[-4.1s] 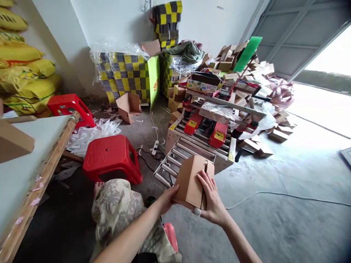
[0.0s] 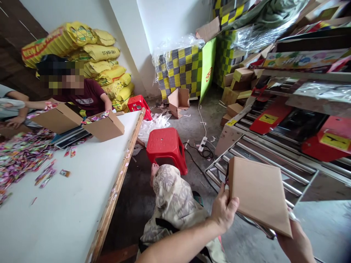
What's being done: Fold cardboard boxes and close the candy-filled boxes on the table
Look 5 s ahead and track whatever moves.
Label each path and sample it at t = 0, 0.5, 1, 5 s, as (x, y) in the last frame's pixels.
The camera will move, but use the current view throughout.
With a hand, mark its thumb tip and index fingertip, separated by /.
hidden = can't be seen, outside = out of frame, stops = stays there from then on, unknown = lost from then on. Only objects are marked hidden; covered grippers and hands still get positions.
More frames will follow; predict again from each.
closed brown cardboard box: (258, 194) (280, 201) (264, 192) hidden
candy-filled cardboard box: (105, 126) (105, 126) hidden (29, 214)
left hand: (237, 198)/(235, 187) (243, 195)/(251, 195) (233, 198)/(232, 196) unknown

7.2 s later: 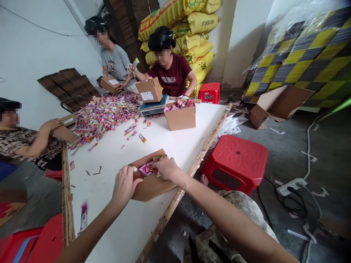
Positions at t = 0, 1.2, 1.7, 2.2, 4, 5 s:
candy-filled cardboard box: (152, 177) (159, 162) (249, 193) hidden hidden hidden
candy-filled cardboard box: (180, 115) (180, 115) (180, 115) (180, 115) (170, 135) (147, 180)
left hand: (140, 175)/(137, 170) (137, 179)/(142, 177) (223, 192)/(220, 178) outside (163, 136)/(163, 137) (136, 187)/(139, 185)
right hand: (158, 174)/(154, 167) (164, 174)/(167, 149) (281, 228)/(302, 201) unknown

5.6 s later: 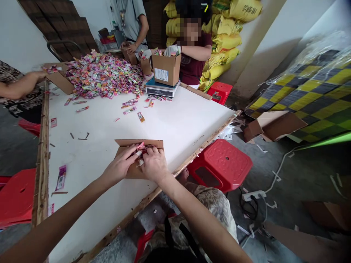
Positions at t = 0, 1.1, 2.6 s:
candy-filled cardboard box: (139, 159) (136, 161) outside
left hand: (134, 160)/(142, 151) (136, 158)/(138, 160) unknown
right hand: (141, 161)/(145, 159) (140, 165)/(145, 158) outside

